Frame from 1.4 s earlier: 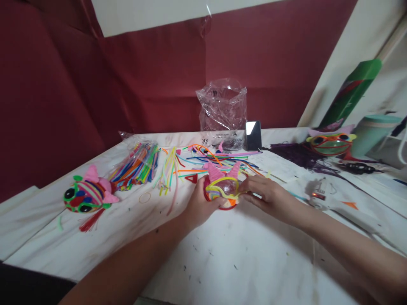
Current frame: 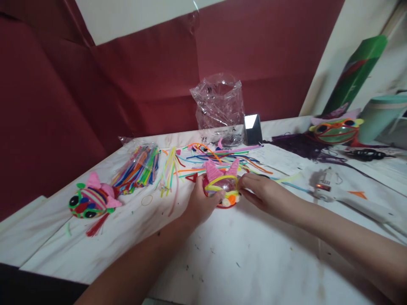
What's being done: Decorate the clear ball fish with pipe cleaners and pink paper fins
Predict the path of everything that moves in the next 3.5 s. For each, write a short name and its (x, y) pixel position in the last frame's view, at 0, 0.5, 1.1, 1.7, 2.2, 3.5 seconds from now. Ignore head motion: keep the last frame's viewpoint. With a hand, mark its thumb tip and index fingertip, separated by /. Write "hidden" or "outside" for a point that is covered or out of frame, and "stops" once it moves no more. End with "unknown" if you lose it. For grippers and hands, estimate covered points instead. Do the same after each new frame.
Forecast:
left hand: (224, 193)/(212, 176) (225, 194)/(212, 175) (225, 194)/(212, 175) (226, 195)/(213, 175) (224, 195)/(212, 175) (227, 203)/(216, 180)
right hand: (240, 190)/(239, 195) (240, 191)/(239, 198) (241, 195)/(242, 199) (241, 197)/(244, 200) (241, 198)/(244, 201) (242, 201)/(245, 204)

